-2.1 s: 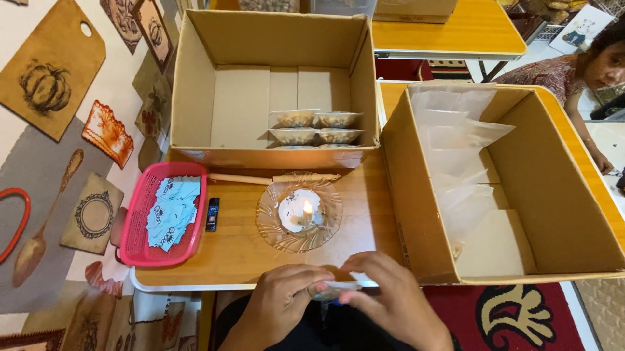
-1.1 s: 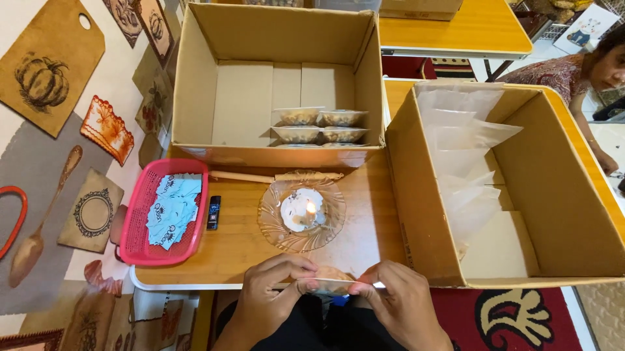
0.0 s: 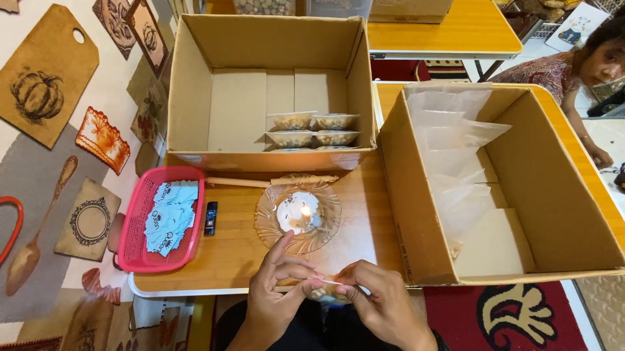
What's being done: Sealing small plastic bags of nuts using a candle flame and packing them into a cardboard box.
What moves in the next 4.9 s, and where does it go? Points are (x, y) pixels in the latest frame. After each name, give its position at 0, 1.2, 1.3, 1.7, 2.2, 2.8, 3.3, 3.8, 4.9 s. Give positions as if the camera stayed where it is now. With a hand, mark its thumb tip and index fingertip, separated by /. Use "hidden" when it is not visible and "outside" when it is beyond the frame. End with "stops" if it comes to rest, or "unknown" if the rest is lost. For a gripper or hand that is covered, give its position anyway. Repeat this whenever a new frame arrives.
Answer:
small plastic bag of nuts with blue label: (329, 292) (340, 296) (338, 298) (334, 297) (334, 298) (339, 286) (319, 269) (300, 255) (292, 247)
left hand: (320, 281)/(291, 231) (335, 288)/(334, 282) (330, 283)/(331, 283) (316, 285)/(316, 285) (325, 290)/(329, 256) (281, 257)/(283, 238) (293, 243)/(304, 237) (284, 223)/(286, 221) (280, 212)/(283, 218)
right hand: (340, 286)/(342, 289) (347, 291)/(349, 292) (345, 292)/(348, 295) (349, 291)/(351, 293) (345, 291)/(348, 294) (358, 273)/(357, 281) (332, 246)/(335, 255) (317, 233)/(321, 243) (319, 225)/(323, 237)

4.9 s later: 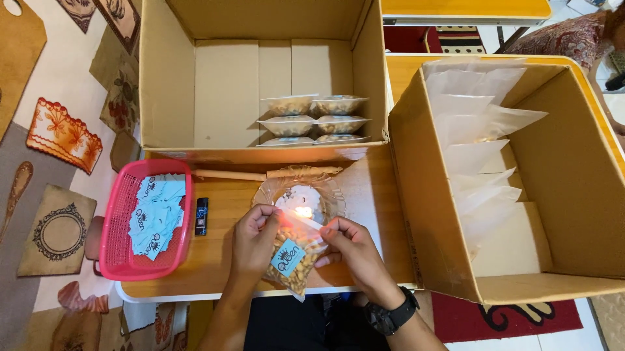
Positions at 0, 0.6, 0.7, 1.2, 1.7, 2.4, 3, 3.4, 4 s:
small plastic bag of nuts with blue label: (292, 254) (294, 255) (296, 255) (305, 255) (312, 259) (338, 302) (358, 318) (353, 319) (358, 319)
left hand: (277, 214)/(281, 220) (275, 214)/(279, 220) (277, 213)/(282, 222) (288, 214)/(290, 220) (299, 217)/(301, 224) (327, 276)/(327, 278) (357, 304)/(342, 265) (344, 301)/(308, 253) (357, 313)/(352, 276)
right hand: (322, 230)/(327, 245) (321, 227)/(325, 239) (323, 227)/(326, 238) (333, 228)/(337, 241) (343, 235)/(345, 248) (352, 284)/(352, 281) (360, 310)/(356, 305) (358, 313)/(355, 310) (362, 311)/(359, 310)

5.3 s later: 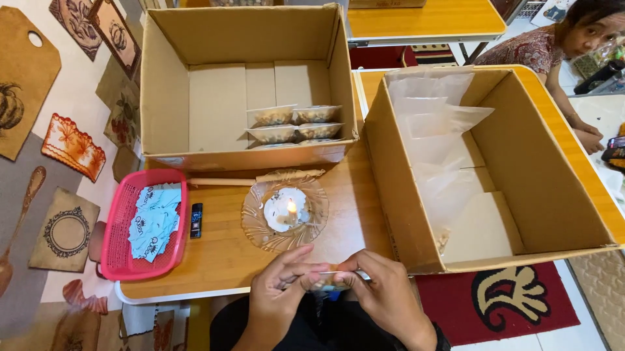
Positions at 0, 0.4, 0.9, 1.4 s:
left hand: (320, 275)/(314, 247) (318, 278)/(296, 233) (314, 282)/(311, 254) (313, 278)/(315, 271)

